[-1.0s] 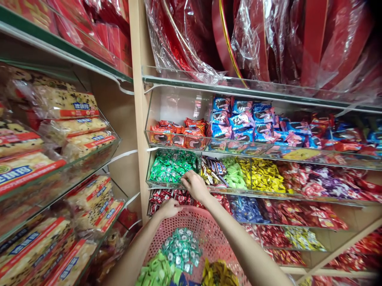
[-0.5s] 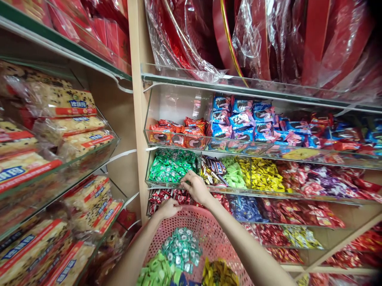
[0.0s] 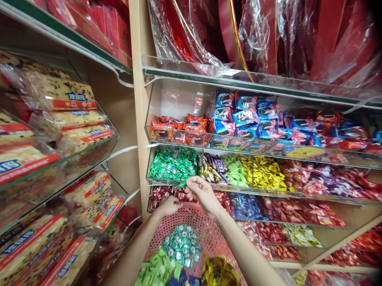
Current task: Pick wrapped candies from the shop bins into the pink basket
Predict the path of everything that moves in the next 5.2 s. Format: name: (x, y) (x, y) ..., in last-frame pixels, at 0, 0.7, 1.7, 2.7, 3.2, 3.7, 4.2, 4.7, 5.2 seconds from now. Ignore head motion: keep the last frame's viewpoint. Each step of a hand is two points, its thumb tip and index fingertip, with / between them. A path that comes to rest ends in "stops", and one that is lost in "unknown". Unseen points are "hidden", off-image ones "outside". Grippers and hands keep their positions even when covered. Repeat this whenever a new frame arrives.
green and white wrapped candy: (182, 184) (184, 210) hidden hidden hidden hidden hidden hidden hidden
green and white wrapped candy: hidden hidden hidden hidden hidden hidden (189, 185) (183, 207) (181, 211)
right hand: (188, 182)/(187, 183) (186, 216)/(187, 210) (177, 228)/(173, 226) (193, 170)/(189, 170) (191, 169)/(189, 172) (193, 168)/(190, 167) (187, 177)/(189, 181) (188, 205)/(189, 206) (185, 215)/(187, 211)

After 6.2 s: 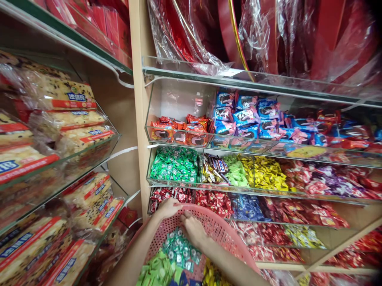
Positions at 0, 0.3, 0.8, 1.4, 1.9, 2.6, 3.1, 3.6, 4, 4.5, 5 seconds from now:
green and white wrapped candy: hidden hidden hidden hidden (184, 183) (185, 193) (188, 213) hidden hidden hidden hidden
right hand: (186, 225)/(180, 223) (183, 190)/(182, 193) (194, 173)/(192, 175) (193, 171)/(193, 173) (190, 176)/(188, 176) (189, 194)/(188, 189) (192, 215)/(189, 212) (200, 230)/(191, 227) (199, 232)/(193, 229) (185, 200)/(186, 204) (189, 173)/(184, 172)

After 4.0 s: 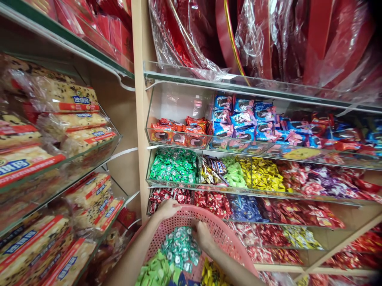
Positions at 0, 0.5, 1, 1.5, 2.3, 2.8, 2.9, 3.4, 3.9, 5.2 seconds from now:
green and white wrapped candy: hidden hidden hidden hidden hidden (182, 200) (189, 217) (190, 257) hidden hidden
right hand: (198, 233)/(192, 230) (184, 201)/(185, 204) (188, 174)/(183, 173) (181, 174)/(183, 173) (180, 167)/(179, 172) (185, 198)/(183, 198) (189, 220)/(190, 219) (189, 259)/(190, 256) (195, 246)/(190, 244) (178, 173)/(176, 175)

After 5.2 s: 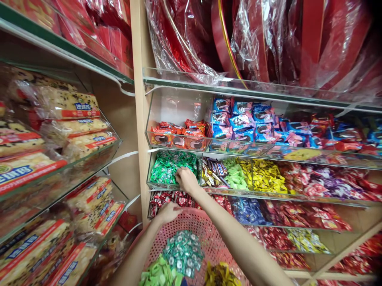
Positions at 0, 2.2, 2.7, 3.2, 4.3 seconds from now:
green and white wrapped candy: hidden (176, 225) (192, 251) hidden hidden
right hand: (178, 175)/(177, 178) (182, 223)/(181, 224) (192, 252)/(196, 250) (194, 243)/(195, 241) (171, 184)/(179, 181)

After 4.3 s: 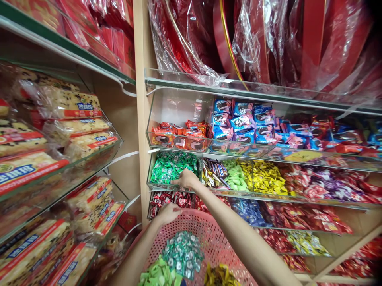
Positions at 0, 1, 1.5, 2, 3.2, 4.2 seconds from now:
green and white wrapped candy: hidden hidden (176, 205) (191, 246) hidden hidden
right hand: (171, 184)/(179, 182) (182, 182)/(182, 184) (182, 206)/(182, 209) (198, 246)/(198, 249) unknown

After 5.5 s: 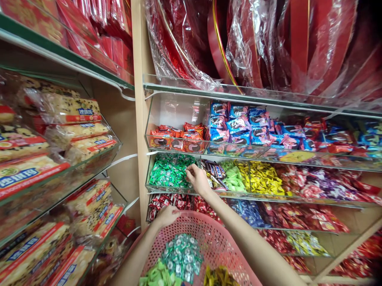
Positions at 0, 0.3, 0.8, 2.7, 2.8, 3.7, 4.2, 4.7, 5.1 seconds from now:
right hand: (187, 171)/(185, 173) (189, 175)/(186, 174) (192, 179)/(186, 176) (193, 245)/(191, 245) (190, 235)/(189, 236) (179, 184)/(176, 180) (181, 184)/(179, 181) (181, 182)/(179, 182) (181, 180)/(180, 180)

